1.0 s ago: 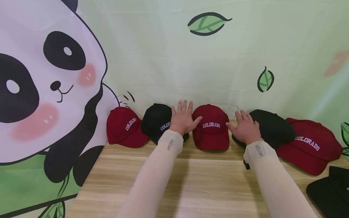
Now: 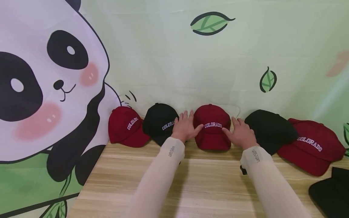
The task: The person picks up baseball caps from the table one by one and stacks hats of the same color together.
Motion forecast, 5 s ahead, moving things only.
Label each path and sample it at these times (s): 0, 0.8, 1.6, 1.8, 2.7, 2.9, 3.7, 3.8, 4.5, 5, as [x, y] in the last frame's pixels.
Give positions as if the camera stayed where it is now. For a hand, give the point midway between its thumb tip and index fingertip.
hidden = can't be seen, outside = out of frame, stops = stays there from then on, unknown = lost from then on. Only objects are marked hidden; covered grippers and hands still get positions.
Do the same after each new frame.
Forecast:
left hand: [194, 116] [197, 124] [201, 127] [202, 127] [202, 128] [202, 128] [200, 127] [199, 127] [197, 126] [196, 124]
right hand: [222, 122] [219, 125] stops

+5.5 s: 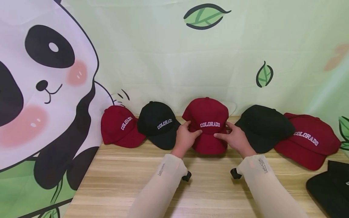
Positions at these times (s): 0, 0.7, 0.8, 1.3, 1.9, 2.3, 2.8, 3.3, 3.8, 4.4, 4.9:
red Colorado baseball cap: [207, 125] [206, 130] [206, 131] [205, 134] [204, 140] [204, 147] [204, 154] [204, 164] [204, 169] [201, 175] [197, 176]
left hand: [192, 124] [191, 128] [190, 129] [189, 132] [187, 137] [188, 143] [187, 150] [187, 157] [187, 163] [184, 167] [180, 168]
right hand: [213, 126] [214, 130] [214, 131] [214, 134] [213, 138] [213, 144] [213, 151] [213, 160] [212, 166] [210, 171] [206, 172]

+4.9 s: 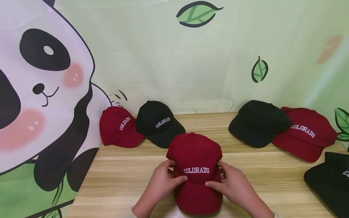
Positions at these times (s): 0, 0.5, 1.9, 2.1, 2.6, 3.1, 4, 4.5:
red Colorado baseball cap: [196, 173] [191, 174] [188, 176] [188, 175] [189, 175] [187, 175] [183, 173] [183, 173]
left hand: [179, 165] [175, 168] [172, 172] [172, 172] [172, 172] [171, 173] [152, 151] [143, 146]
right hand: [205, 168] [201, 170] [197, 172] [198, 173] [198, 173] [199, 172] [172, 154] [158, 145]

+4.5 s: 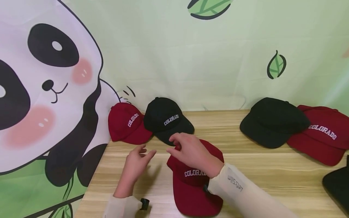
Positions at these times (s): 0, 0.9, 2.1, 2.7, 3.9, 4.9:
left hand: [151, 144] [141, 141] [137, 140] [134, 139] stops
right hand: [167, 144] [157, 140] [146, 132] [146, 132] [141, 134] [146, 128]

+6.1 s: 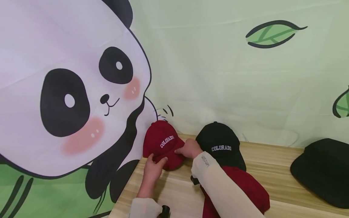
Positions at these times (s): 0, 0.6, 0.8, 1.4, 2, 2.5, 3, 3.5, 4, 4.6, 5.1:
red Colorado baseball cap: [164, 144] [166, 146] [166, 146] [168, 142] [181, 140] [192, 142] [207, 149] [217, 155] [229, 161] [236, 170] [241, 178]
left hand: [159, 151] [156, 151] [157, 152] [160, 148] [169, 146] [178, 147] [190, 152] [197, 157] [205, 161] [212, 167] [213, 173]
right hand: [178, 147] [178, 152] [178, 153] [182, 144] [195, 141] [208, 145] [222, 153] [231, 158] [242, 164] [250, 172] [254, 181]

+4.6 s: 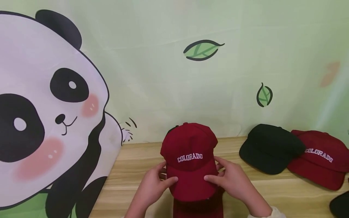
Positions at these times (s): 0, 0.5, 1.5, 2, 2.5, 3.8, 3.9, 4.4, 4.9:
red Colorado baseball cap: [190, 160] [194, 167] [197, 178] [197, 182] [198, 188] [197, 199] stops
left hand: [173, 164] [174, 169] [177, 180] [178, 184] [179, 190] [179, 202] stops
right hand: [203, 161] [207, 168] [210, 180] [212, 185] [211, 192] [209, 206] [209, 207] [211, 208] [214, 206]

